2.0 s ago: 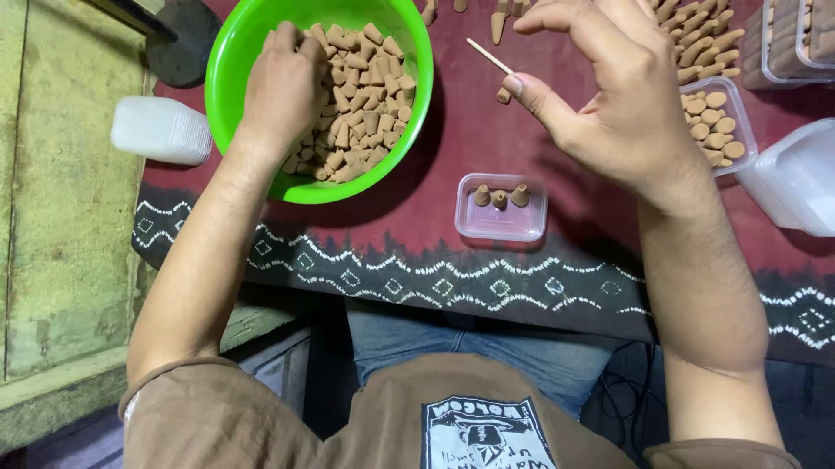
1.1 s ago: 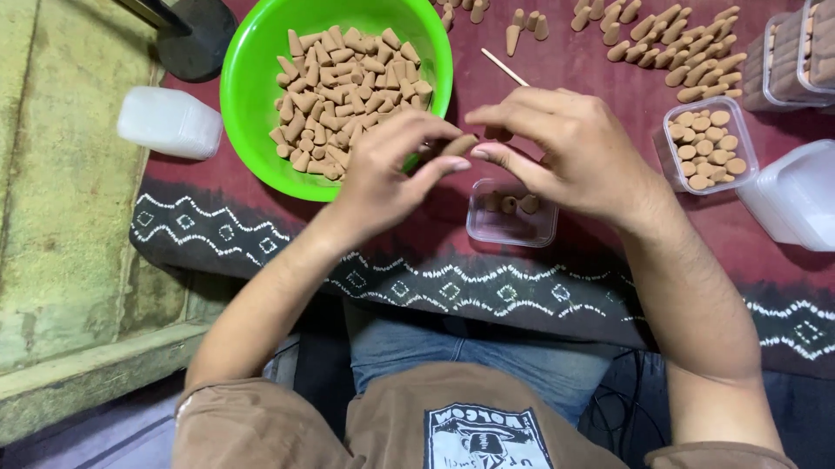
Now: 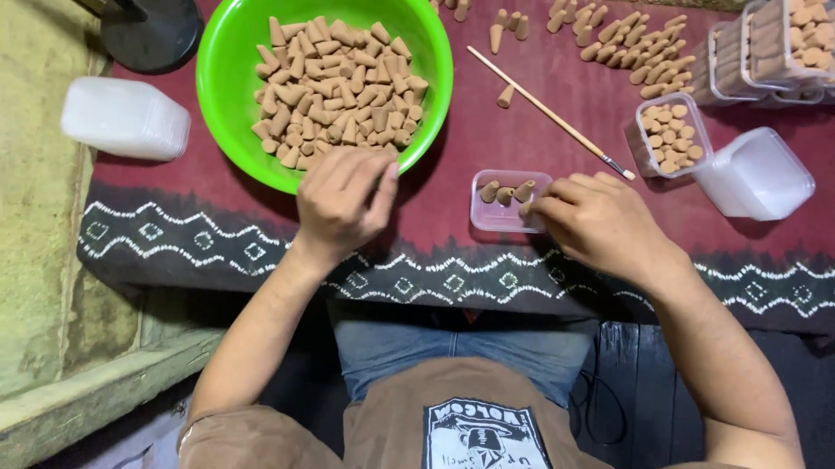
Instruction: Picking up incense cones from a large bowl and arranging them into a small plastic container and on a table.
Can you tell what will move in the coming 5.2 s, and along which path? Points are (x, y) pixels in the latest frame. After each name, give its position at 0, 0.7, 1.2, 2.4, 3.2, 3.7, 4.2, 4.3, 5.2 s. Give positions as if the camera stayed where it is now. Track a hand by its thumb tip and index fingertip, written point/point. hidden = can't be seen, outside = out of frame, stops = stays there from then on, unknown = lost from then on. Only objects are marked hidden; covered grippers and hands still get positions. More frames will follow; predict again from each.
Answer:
green plastic bowl: (325, 76) (338, 75) (333, 82) (343, 84) (327, 76) (333, 76) stops
brown incense cone: hidden hidden hidden (409, 119) (505, 203) hidden hidden hidden hidden
left hand: (396, 166)/(395, 162) (193, 14)/(204, 11) (172, 32)/(194, 13) (188, 31)/(208, 18) (183, 38)/(204, 21) (179, 39)/(203, 24) (189, 52)/(209, 35) (190, 53)/(211, 37) (186, 48)/(209, 33)
right hand: (539, 213)/(539, 211) (471, 183)/(452, 155) (430, 82)/(423, 87) (423, 118)/(409, 105) (513, 207)/(518, 205) (462, 207)/(464, 181) (353, 173)/(340, 144) (361, 165)/(359, 146) (375, 163)/(347, 169)

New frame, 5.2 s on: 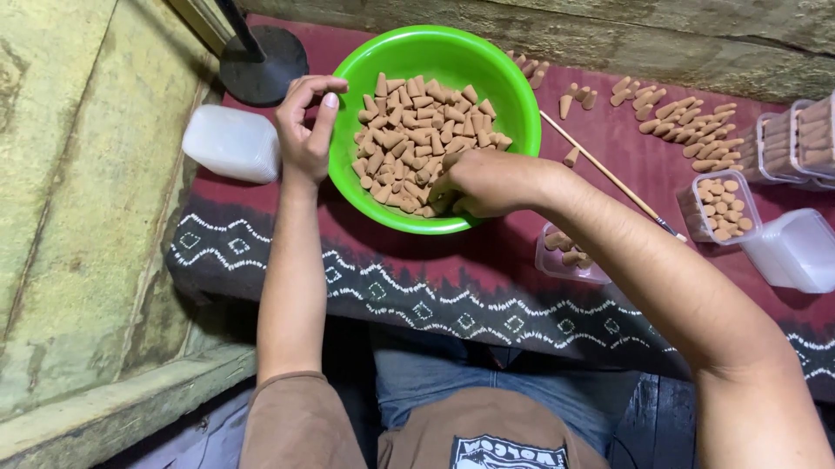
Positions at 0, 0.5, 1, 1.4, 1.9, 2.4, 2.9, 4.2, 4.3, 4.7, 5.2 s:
brown incense cone: hidden hidden hidden hidden (511, 204) (571, 240) (566, 252) hidden hidden (561, 253) (561, 253)
brown incense cone: hidden hidden hidden hidden hidden hidden hidden (606, 248) (598, 250) (547, 231) (526, 235)
brown incense cone: hidden hidden hidden (454, 204) (532, 169) (674, 215) (650, 237) (605, 242) (597, 247) (686, 246) (687, 251)
left hand: (331, 97)/(346, 86) (333, 93)/(348, 86) (340, 86)/(347, 80) (385, 148)/(393, 143) (527, 209)/(523, 174) (599, 237)/(606, 219) (588, 249)/(596, 242) (613, 259)/(607, 240) (608, 258)/(604, 240) (545, 236)/(544, 223) (534, 243)/(532, 222)
right hand: (462, 207)/(432, 209) (454, 215)/(461, 202) (468, 211)/(458, 206) (469, 210)/(457, 206) (544, 185)/(524, 168) (675, 222)/(681, 202) (648, 237)/(658, 221) (616, 248)/(625, 237) (608, 252)/(616, 241) (702, 252)/(702, 239) (714, 241)/(698, 241)

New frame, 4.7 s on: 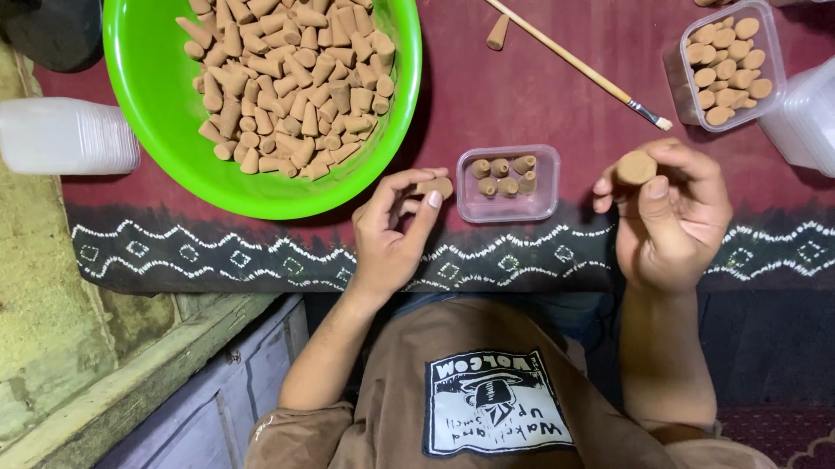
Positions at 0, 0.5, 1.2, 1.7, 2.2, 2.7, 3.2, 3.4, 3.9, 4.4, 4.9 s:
brown incense cone: (437, 188) (426, 187) (460, 191) (441, 180) stops
brown incense cone: (635, 168) (646, 166) (610, 164) (556, 181) (549, 201) (560, 194) (527, 169) (524, 170) stops
left hand: (435, 195)/(433, 178) (438, 193)/(430, 167) (469, 199)/(456, 188) (447, 181)/(437, 172) (443, 184)/(431, 176) stops
right hand: (651, 182)/(656, 158) (680, 151)/(660, 150) (618, 159)/(641, 152) (559, 182)/(587, 163) (544, 202)/(551, 199) (558, 198)/(574, 196) (520, 170)/(517, 171) (520, 175)/(516, 176) (526, 184)/(521, 180) stops

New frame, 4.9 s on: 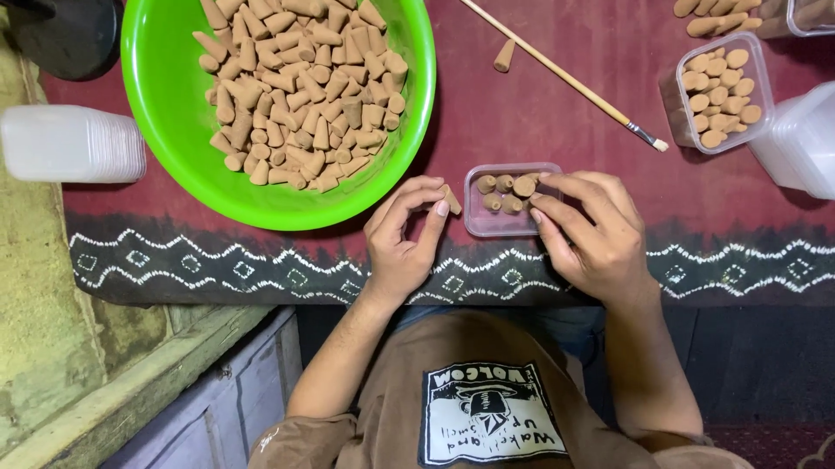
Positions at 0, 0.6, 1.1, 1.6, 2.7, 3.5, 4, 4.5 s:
brown incense cone: (450, 199) (484, 201) (502, 193) (496, 197) stops
left hand: (446, 200)/(443, 194) (500, 217)/(501, 211) (521, 211)/(525, 208) (461, 218)/(463, 209) (342, 132)/(341, 115) (249, 121)/(238, 71) (261, 117)/(262, 102) (256, 126)/(262, 103)
right hand: (535, 203)/(530, 201) (568, 199)/(562, 197) (589, 190)/(586, 190) (582, 189)/(576, 189) (570, 183)/(568, 184) (572, 181)/(568, 181) (570, 180)/(566, 180) (565, 185)/(561, 185)

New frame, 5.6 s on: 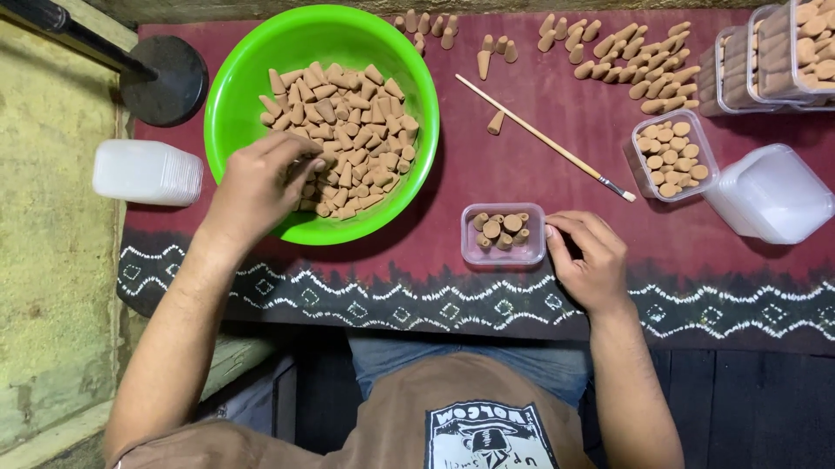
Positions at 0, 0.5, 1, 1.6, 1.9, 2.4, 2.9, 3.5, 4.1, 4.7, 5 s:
green plastic bowl: (322, 124) (322, 124) (319, 128) (280, 121) stops
brown incense cone: hidden hidden hidden hidden hidden (509, 140) (484, 229) (478, 229) (468, 231) stops
brown incense cone: hidden hidden hidden hidden hidden (502, 160) (476, 245) (424, 215) (415, 215) stops
left hand: (319, 162)/(319, 156) (448, 265)/(450, 250) (454, 217)/(447, 164) (393, 226)/(389, 200) (391, 225)/(383, 200) (420, 241)/(419, 215) (476, 252)/(471, 220) (421, 223)/(414, 202) stops
right hand: (547, 224)/(544, 222) (554, 222)/(545, 214) (592, 180)/(606, 140) (565, 51)/outside (549, 44)/(545, 39) (507, 161)/(504, 148) (478, 255)/(481, 246) (489, 233)/(473, 232) (468, 230)/(459, 233) (463, 235)/(462, 235) (463, 236)/(465, 236)

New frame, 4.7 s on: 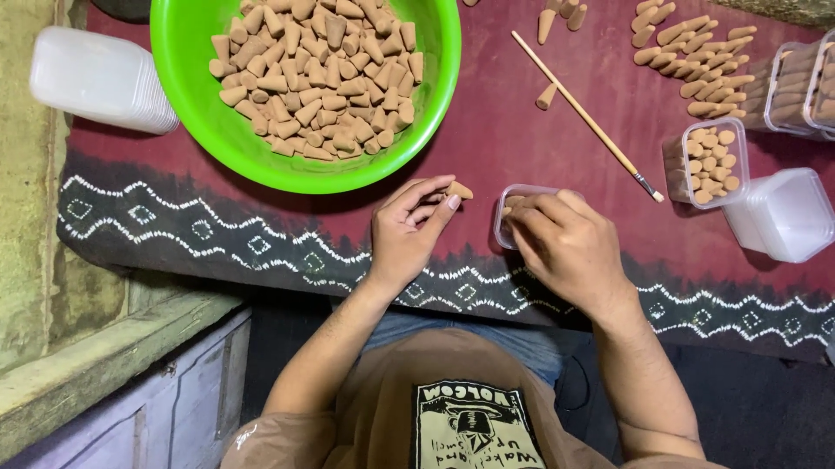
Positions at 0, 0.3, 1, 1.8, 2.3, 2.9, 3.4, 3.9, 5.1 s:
brown incense cone: (509, 212) (510, 215) (511, 215) (518, 229) stops
brown incense cone: (459, 190) (461, 190) (466, 192) (527, 229) (574, 244) (541, 204) hidden hidden (567, 222)
brown incense cone: hidden hidden hidden hidden (527, 246) (462, 220) (456, 223) (458, 222) (529, 270)
left hand: (458, 199)/(453, 175) (458, 200)/(453, 176) (462, 200)/(458, 176) (513, 234)/(513, 211) (534, 249)/(537, 228) (460, 222)/(461, 204) (458, 223)/(458, 205) (460, 223)/(459, 205) (529, 277)/(518, 259)
right hand: (512, 218)/(511, 218) (509, 218)/(511, 218) (523, 228)/(527, 219) (559, 244)/(556, 231) (571, 247)/(570, 246) (548, 213)/(539, 213) (530, 216)/(527, 220) (536, 217)/(532, 219) (537, 272)/(537, 275)

